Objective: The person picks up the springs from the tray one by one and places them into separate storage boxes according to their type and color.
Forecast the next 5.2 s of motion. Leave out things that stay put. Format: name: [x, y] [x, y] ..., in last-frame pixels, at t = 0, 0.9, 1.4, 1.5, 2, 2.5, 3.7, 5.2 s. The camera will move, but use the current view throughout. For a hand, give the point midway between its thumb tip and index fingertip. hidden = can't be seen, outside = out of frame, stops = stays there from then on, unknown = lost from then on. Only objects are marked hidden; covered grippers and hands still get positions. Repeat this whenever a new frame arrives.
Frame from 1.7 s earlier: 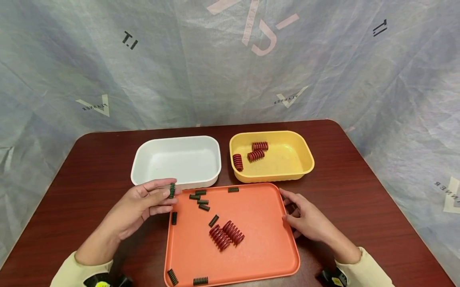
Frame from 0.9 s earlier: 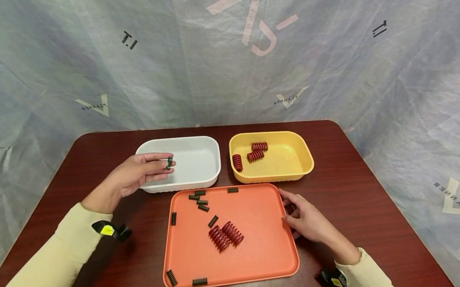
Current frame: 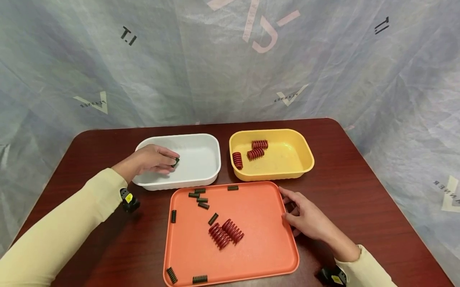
small dark green spring: [175, 162] [172, 162] [171, 159] [172, 156] [177, 159] [183, 169] hidden hidden
left hand: [177, 159] [175, 158] [175, 154] [175, 153] [177, 155] [175, 151] [189, 189] [198, 203]

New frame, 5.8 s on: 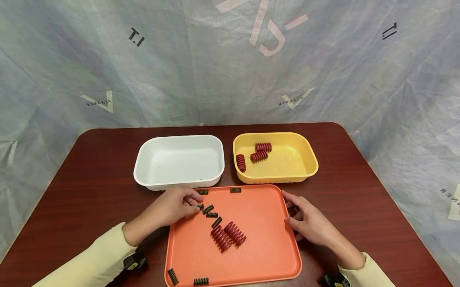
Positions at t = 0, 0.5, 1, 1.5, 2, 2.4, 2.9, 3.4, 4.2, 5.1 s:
small dark green spring: [200, 207] [198, 194] [191, 161] [188, 147] [188, 147] [187, 154] [190, 156] [188, 158] [197, 177] [197, 177]
left hand: [201, 207] [199, 193] [192, 159] [189, 145] [189, 145] [189, 153] [191, 155] [190, 157] [189, 154] [198, 168]

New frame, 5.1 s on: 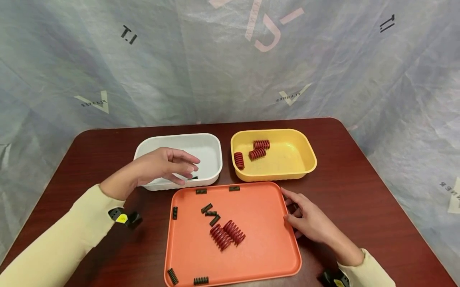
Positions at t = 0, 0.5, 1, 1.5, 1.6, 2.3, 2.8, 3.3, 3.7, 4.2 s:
small dark green spring: [206, 208] [206, 208] [206, 208] [206, 208] [206, 208] [205, 206] [206, 205] [199, 188] [190, 165] [181, 149]
left hand: [195, 167] [206, 195] [210, 203] [212, 207] [212, 209] [209, 209] [212, 207] [205, 184] [195, 162] [185, 146]

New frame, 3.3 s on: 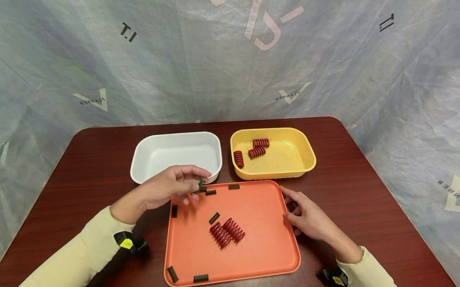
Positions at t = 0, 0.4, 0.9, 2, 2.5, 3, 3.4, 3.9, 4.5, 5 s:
small dark green spring: [199, 186] [190, 164] [181, 147] [186, 146] [190, 148] [188, 155] [214, 171] stops
left hand: [205, 183] [195, 160] [185, 145] [189, 145] [191, 150] [191, 153] [190, 153] [195, 149] [203, 168] [210, 187]

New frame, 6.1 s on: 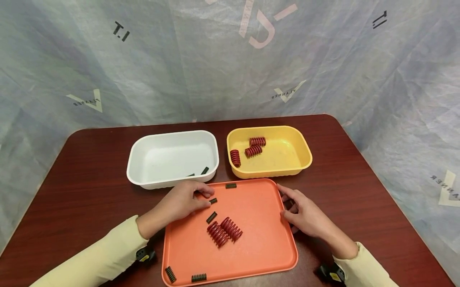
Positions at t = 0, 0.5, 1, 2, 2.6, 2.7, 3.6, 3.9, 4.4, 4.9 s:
small dark green spring: [212, 201] [213, 201] [213, 195] [199, 167] [189, 152] [186, 150] [182, 145] [182, 149] [182, 154] [182, 154]
left hand: [212, 200] [213, 201] [214, 196] [201, 167] [189, 153] [187, 151] [182, 144] [182, 148] [182, 152] [182, 152]

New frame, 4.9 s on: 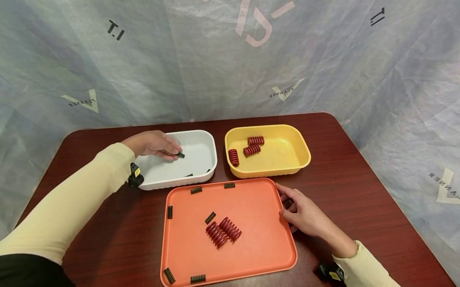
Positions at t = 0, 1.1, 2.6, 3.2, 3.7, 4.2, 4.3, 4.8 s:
small dark green spring: [196, 191] [196, 191] [202, 201] [203, 201] [203, 205] [201, 200] [199, 196] [193, 169]
left hand: [180, 152] [180, 164] [203, 200] [203, 199] [204, 201] [204, 196] [202, 192] [194, 166]

